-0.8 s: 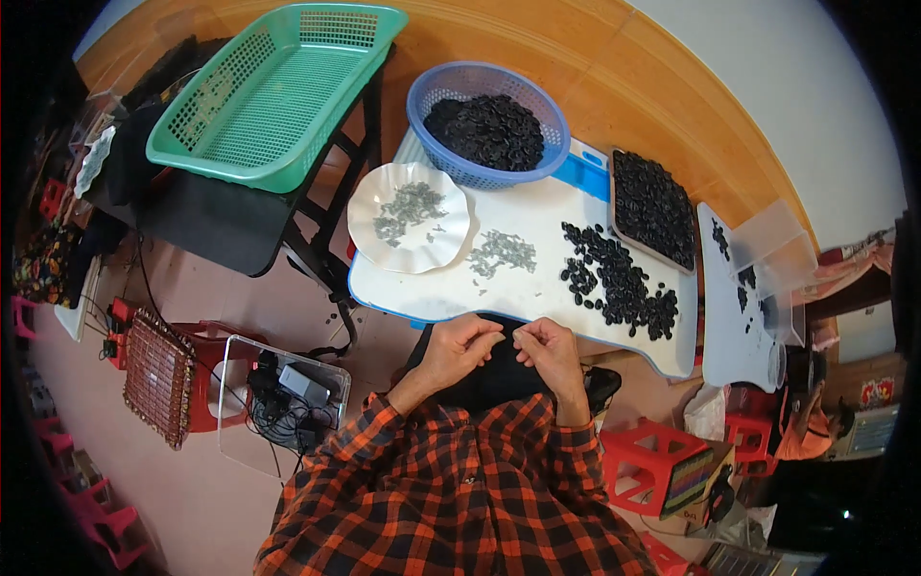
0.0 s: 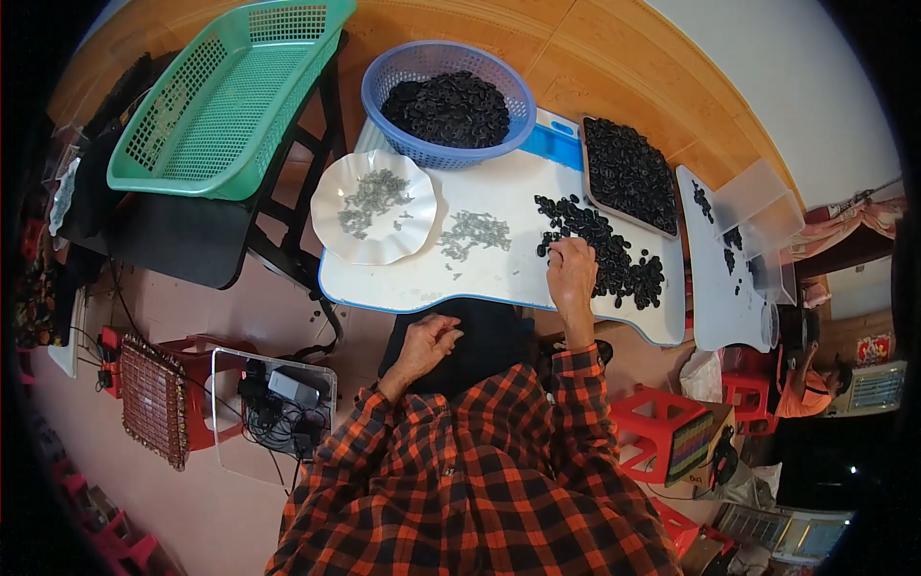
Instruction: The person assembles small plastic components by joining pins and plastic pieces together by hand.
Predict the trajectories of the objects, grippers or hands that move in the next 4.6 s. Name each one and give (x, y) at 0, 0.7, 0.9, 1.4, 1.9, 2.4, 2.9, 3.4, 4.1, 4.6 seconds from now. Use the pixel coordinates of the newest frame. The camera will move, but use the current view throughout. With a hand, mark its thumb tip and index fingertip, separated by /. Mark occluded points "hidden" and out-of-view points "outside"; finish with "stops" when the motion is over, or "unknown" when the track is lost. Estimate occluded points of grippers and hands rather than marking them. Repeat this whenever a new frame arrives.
small black oval plastic piece: hidden hidden (528, 250) (493, 328) (480, 335) (484, 331) (486, 331) (484, 317) (487, 307) (488, 300)
left hand: (459, 335)/(458, 323) (460, 333)/(459, 323) (459, 332)/(459, 323) (484, 330)/(488, 324) (472, 330)/(476, 332) (470, 328)/(481, 329) (475, 328)/(482, 330) (473, 312)/(479, 321) (490, 293)/(491, 310) (480, 282)/(472, 279)
right hand: (558, 253)/(557, 247) (542, 230)/(550, 232) (537, 249)/(537, 249) (500, 328)/(495, 320) (489, 338)/(486, 332) unknown

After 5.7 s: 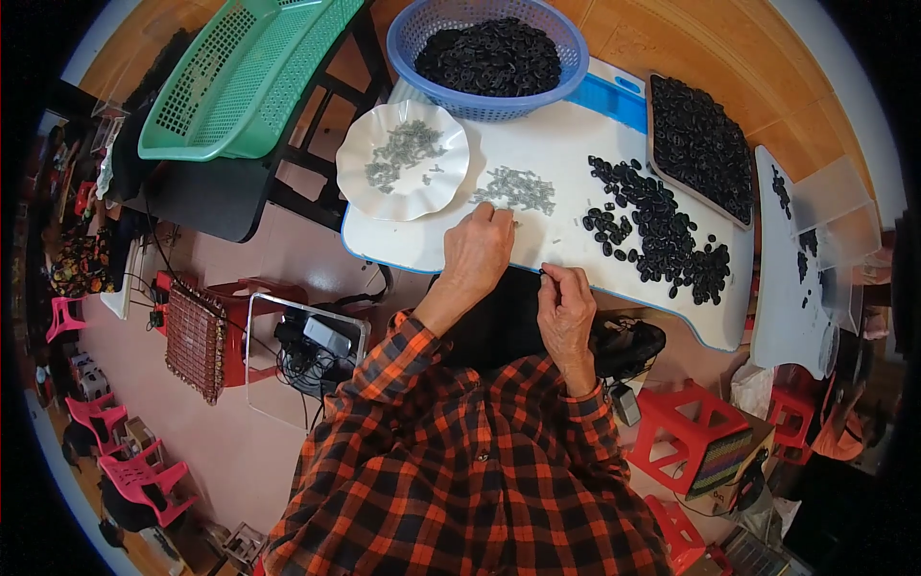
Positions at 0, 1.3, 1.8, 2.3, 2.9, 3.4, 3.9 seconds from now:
small black oval plastic piece: (541, 272) (543, 270) (546, 270) (564, 267) (546, 276) (543, 279) (547, 273)
small translucent grey pin: hidden hidden hidden (557, 267) (542, 276) (539, 281) (532, 272)
left hand: (509, 227)/(502, 223) (534, 232)/(540, 227) (540, 239)/(543, 232) (546, 270)/(549, 262) (538, 282)/(544, 278) (535, 287)/(541, 283) (511, 271)/(522, 272)
right hand: (549, 279)/(550, 268) (550, 277)/(552, 266) (553, 278)/(556, 268) (573, 269)/(570, 257) (552, 276)/(551, 269) stops

